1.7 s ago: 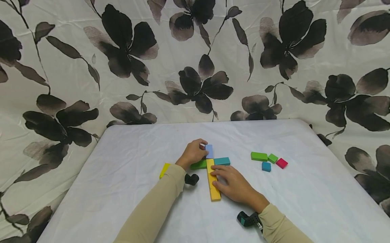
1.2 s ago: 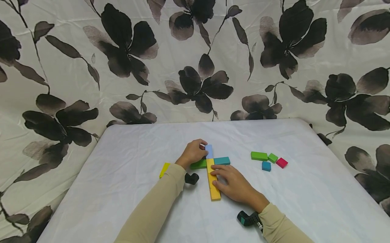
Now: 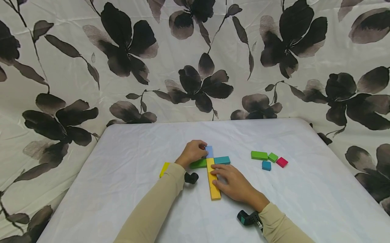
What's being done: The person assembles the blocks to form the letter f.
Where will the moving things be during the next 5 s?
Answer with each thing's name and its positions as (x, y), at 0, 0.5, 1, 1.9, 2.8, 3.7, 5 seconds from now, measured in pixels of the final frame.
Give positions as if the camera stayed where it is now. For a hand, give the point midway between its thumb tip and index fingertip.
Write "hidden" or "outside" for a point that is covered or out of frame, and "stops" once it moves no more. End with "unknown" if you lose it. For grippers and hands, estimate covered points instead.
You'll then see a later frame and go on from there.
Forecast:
left hand: (202, 148) (200, 146) (194, 145) (178, 149) (171, 150) (163, 156) (162, 165)

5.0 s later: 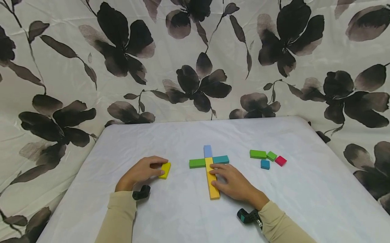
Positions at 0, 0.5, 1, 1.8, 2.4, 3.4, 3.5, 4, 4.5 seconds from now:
short yellow block: (165, 170) (165, 169) (164, 169) (166, 165) (167, 164) (170, 160) (171, 160) (172, 160) (176, 161)
left hand: (161, 165) (162, 164) (162, 164) (164, 161) (164, 159) (165, 154) (166, 154) (168, 154) (173, 153)

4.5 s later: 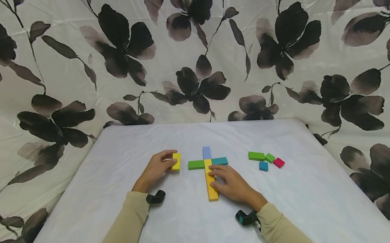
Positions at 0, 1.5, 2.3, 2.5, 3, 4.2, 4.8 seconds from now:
short yellow block: (176, 161) (183, 153) (187, 152) (189, 150) (192, 149) (196, 143) (198, 140)
left hand: (172, 155) (179, 147) (183, 147) (183, 145) (186, 145) (190, 138) (192, 136)

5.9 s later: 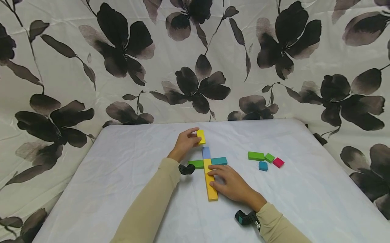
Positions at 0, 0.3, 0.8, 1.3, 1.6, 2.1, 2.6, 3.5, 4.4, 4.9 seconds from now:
left hand: (195, 133) (197, 133) (197, 134) (196, 136) (198, 136) (198, 137) (197, 138) (197, 139) (194, 145) (195, 155)

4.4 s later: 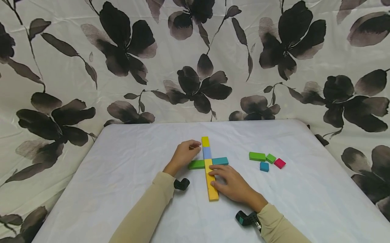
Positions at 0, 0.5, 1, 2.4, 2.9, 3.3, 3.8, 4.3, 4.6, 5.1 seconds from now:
left hand: (195, 145) (196, 155) (195, 162) (204, 175) stops

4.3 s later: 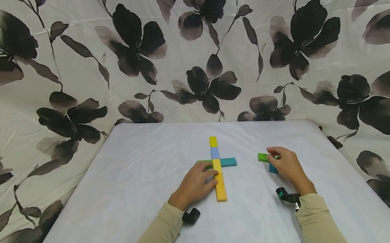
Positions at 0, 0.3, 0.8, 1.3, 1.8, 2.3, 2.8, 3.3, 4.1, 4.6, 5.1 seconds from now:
green rectangular block: (264, 157) (263, 158) (265, 157) (265, 157) (265, 152) (264, 152) (263, 152) (258, 151) (246, 141) (243, 139) (238, 138)
right hand: (260, 152) (259, 150) (258, 154) (257, 155) (257, 149) (256, 149) (254, 150) (251, 149) (239, 140) (237, 138) (233, 137)

